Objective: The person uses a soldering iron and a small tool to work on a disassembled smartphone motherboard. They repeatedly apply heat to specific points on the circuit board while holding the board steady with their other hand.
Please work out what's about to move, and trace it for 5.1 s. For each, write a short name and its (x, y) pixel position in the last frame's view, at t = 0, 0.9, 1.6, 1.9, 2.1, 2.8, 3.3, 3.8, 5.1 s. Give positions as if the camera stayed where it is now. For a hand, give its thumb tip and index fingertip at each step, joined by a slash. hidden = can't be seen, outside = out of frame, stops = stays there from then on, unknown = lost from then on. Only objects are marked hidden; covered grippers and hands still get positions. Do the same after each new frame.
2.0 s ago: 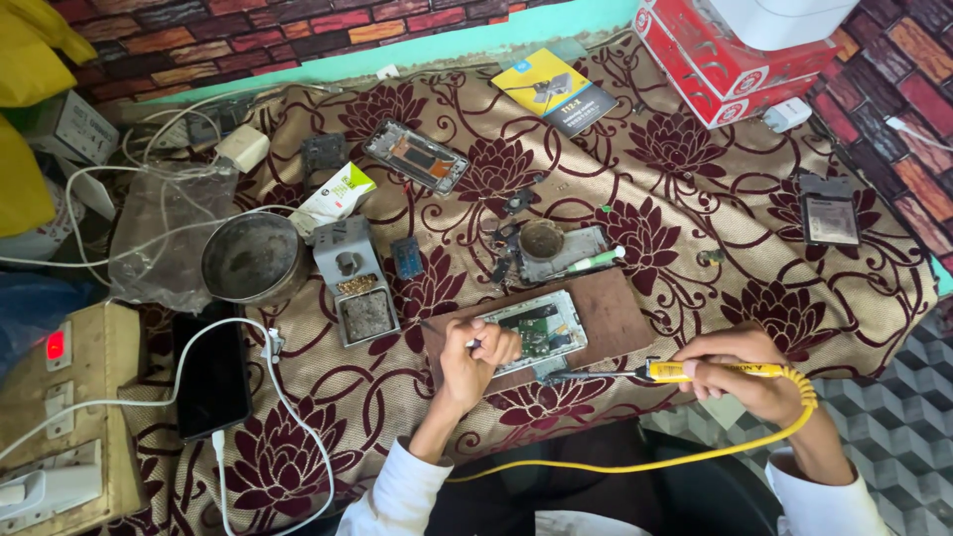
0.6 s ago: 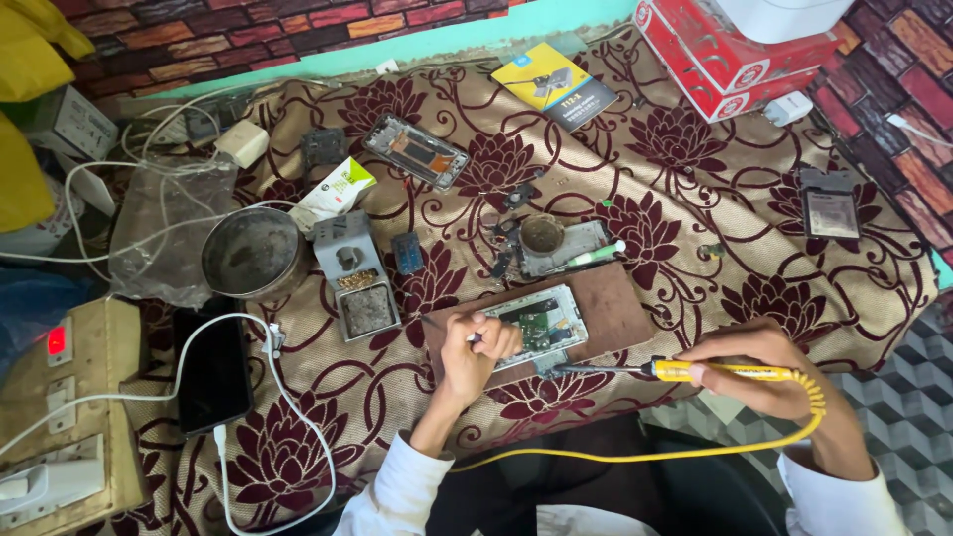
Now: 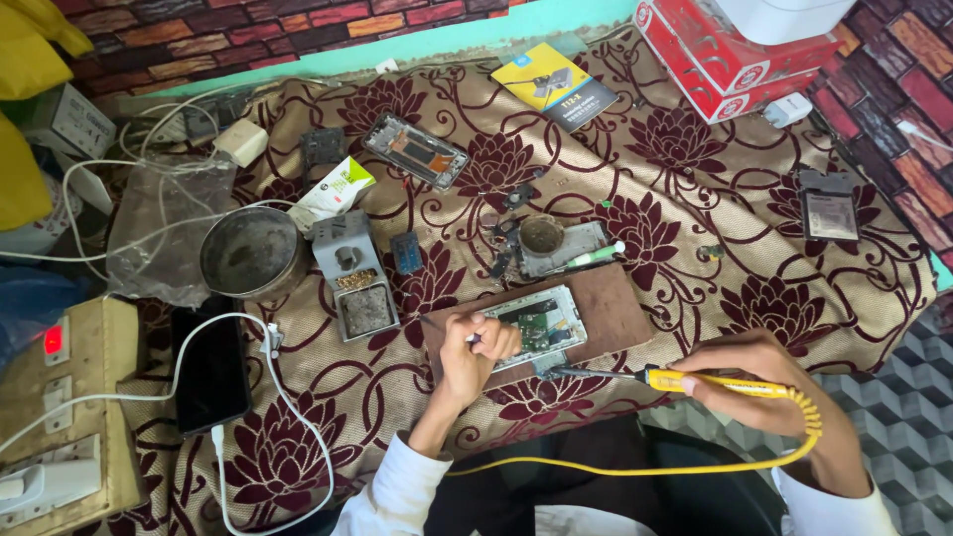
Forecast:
yellow soldering iron: (670, 381) (668, 383) (681, 377) (673, 352) (662, 353) (660, 353) (657, 350) (655, 352) (671, 372)
right hand: (698, 390)/(674, 372) (694, 392)/(671, 373) (709, 381)/(691, 362) (700, 359)/(682, 346) (685, 359)/(670, 345) (685, 357)/(669, 346) (681, 357)/(666, 340) (678, 359)/(664, 342) (701, 376)/(682, 366)

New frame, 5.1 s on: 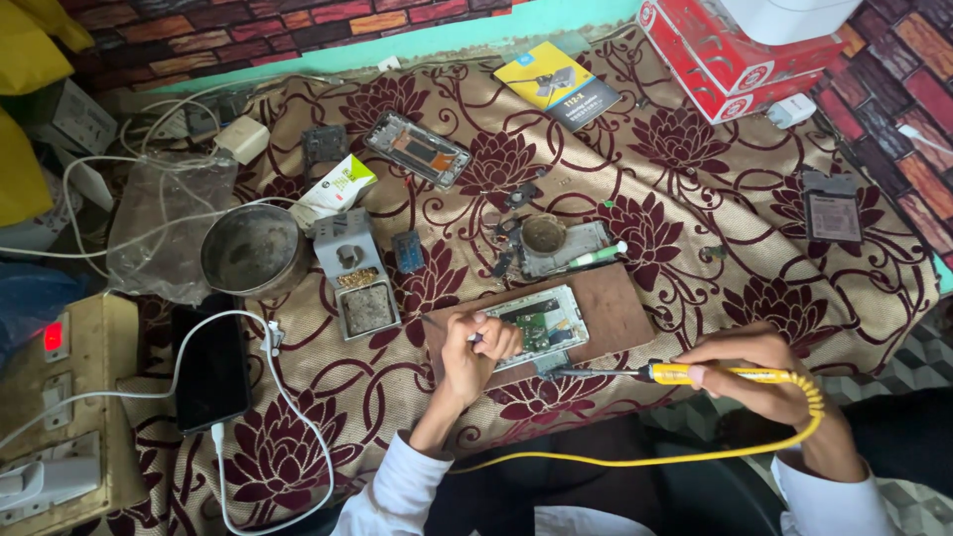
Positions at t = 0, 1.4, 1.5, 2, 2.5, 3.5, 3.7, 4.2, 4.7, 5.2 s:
yellow soldering iron: (673, 374) (673, 373) (674, 372) (675, 372) (671, 376) (673, 384) (658, 386) (691, 377) (690, 370) (690, 367)
right hand: (704, 378)/(685, 368) (704, 379)/(683, 366) (707, 378)/(684, 364) (709, 377)/(685, 364) (699, 378)/(679, 366) (693, 401)/(667, 377) (680, 401)/(654, 377) (725, 384)/(699, 365) (722, 380)/(699, 361) (719, 374)/(698, 356)

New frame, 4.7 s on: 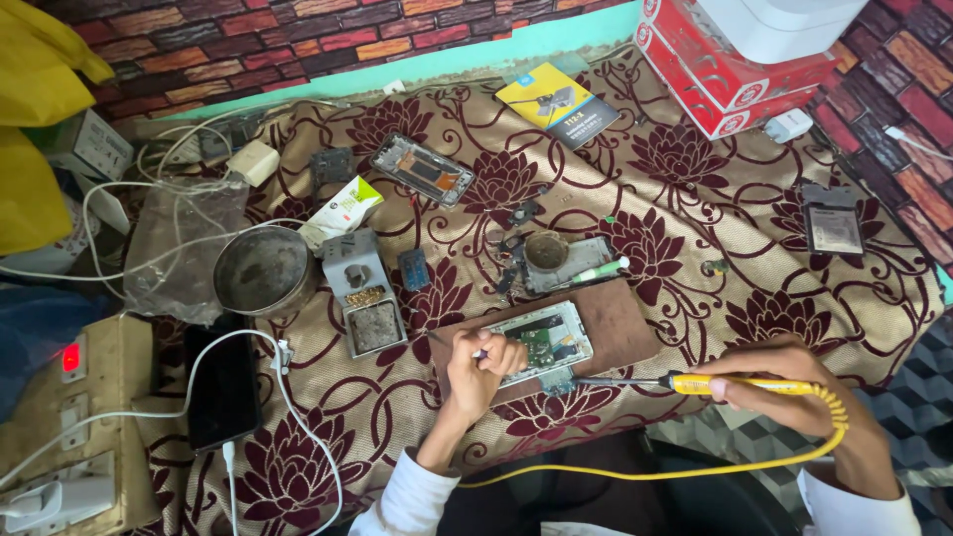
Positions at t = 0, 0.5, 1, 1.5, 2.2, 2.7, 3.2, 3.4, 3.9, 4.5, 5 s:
yellow soldering iron: (694, 384) (694, 380) (687, 382) (686, 394) (682, 388) (680, 397) (678, 393) (681, 376) (656, 373) (654, 377) (663, 382)
right hand: (725, 394)/(702, 375) (722, 388)/(701, 370) (713, 388)/(695, 383) (710, 412)/(685, 381) (702, 391)/(702, 396) (699, 405)/(682, 386) (695, 398)/(688, 387) (705, 382)/(689, 368) (676, 378)/(665, 364) (674, 382)/(657, 366) (685, 385)/(670, 375)

